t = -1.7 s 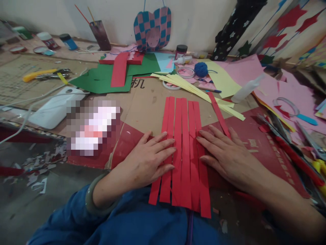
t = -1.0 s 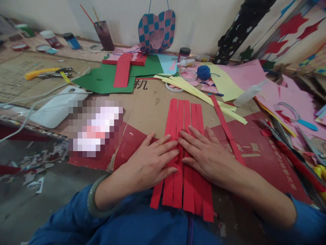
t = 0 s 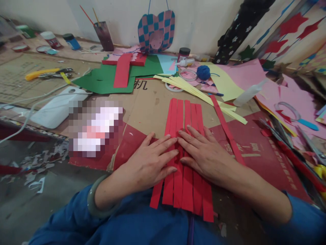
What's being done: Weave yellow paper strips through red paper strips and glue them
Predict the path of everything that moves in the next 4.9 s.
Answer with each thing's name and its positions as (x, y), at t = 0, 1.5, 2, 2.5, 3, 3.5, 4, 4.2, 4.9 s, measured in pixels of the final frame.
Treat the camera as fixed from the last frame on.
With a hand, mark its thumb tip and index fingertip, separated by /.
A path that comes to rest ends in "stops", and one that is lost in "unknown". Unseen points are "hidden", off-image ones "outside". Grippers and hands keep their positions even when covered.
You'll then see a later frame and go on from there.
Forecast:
red paper strip: (206, 186) (206, 186) (206, 186) (206, 186) (206, 186) (206, 186) (203, 154) (203, 154) (203, 152)
right hand: (180, 157)/(175, 139) (185, 153)/(181, 138) (185, 155)/(181, 139) (190, 158)/(185, 141) (192, 156)/(188, 138) (196, 159)/(190, 140) (199, 158)/(195, 140) (199, 158)/(194, 140) (223, 165)/(218, 146)

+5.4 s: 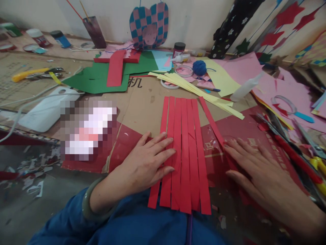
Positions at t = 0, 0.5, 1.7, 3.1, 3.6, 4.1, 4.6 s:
narrow red paper strip: (220, 138) (214, 142) (209, 143) (213, 157) stops
left hand: (173, 167)/(174, 153) (173, 166)/(174, 152) (173, 166)/(174, 152) (170, 158)/(173, 147) (169, 153)/(174, 139) (185, 132)/(191, 114) (188, 74)/(191, 80)
right hand: (225, 170)/(219, 148) (224, 176)/(215, 155) (212, 169)/(203, 154) (259, 202)/(251, 197) outside/(269, 235) (272, 197)/(254, 182) (211, 106)/(204, 103)

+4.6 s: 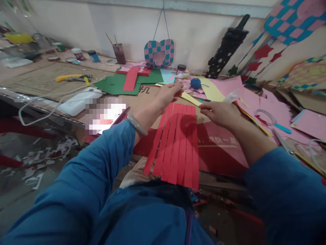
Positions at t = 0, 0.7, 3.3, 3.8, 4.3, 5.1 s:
red paper strip: (190, 142) (189, 144) (194, 140) (185, 150) (188, 138) (198, 134)
large scissors with red and yellow handles: (286, 148) (286, 148) hidden hidden (299, 139) (216, 116)
left hand: (183, 85)/(184, 89) (187, 96)/(189, 97) (190, 103)/(189, 103) (188, 101)/(188, 101) (196, 97)/(190, 100) (199, 97)/(194, 97)
right hand: (200, 110)/(197, 109) (191, 109)/(189, 111) unknown

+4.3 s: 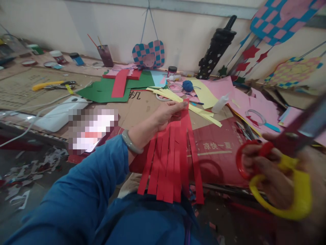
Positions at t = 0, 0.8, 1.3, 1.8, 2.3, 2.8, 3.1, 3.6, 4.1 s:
red paper strip: (184, 148) (194, 144) (194, 136) (193, 131) stops
large scissors with red and yellow handles: (290, 140) (209, 117) (216, 121) (206, 127) stops
left hand: (189, 104)/(183, 108) (192, 105)/(187, 104) (191, 104)/(185, 107) (189, 101)/(183, 102) (184, 102)/(181, 103) (184, 101)/(182, 101) (184, 102)/(182, 101) (178, 94)/(173, 97) (181, 98)/(178, 100)
right hand: (241, 151)/(254, 136) (193, 125)/(201, 113) (198, 132)/(208, 118) (195, 137)/(201, 124) (195, 137)/(201, 125) (197, 136)/(202, 126) (197, 135)/(201, 127) (198, 136)/(202, 127) (200, 135)/(202, 127)

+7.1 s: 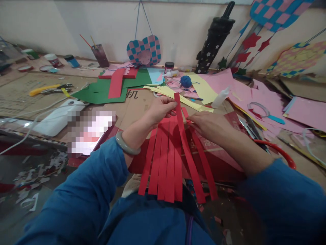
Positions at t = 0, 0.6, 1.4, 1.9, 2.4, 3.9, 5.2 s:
narrow red paper strip: (200, 150) (200, 150) (200, 150) (200, 150) (200, 150) (191, 151) (181, 146)
red paper strip: (185, 144) (181, 148) (186, 150) (185, 152) (183, 152) stops
left hand: (177, 104)/(177, 106) (178, 105)/(179, 107) (173, 112)/(179, 113) (173, 122)/(177, 125) (173, 124)/(177, 126) unknown

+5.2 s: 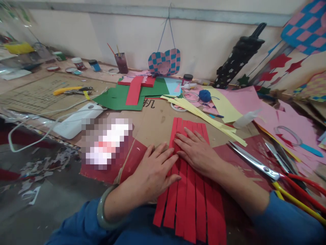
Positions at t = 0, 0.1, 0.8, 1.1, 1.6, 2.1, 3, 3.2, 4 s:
right hand: (178, 150)/(173, 142) (177, 151)/(172, 142) (183, 149)/(179, 140) (182, 149)/(180, 141) (179, 151)/(175, 142) (181, 151)/(176, 141) (221, 126)/(223, 129) (224, 125)/(224, 131) (224, 122)/(220, 121)

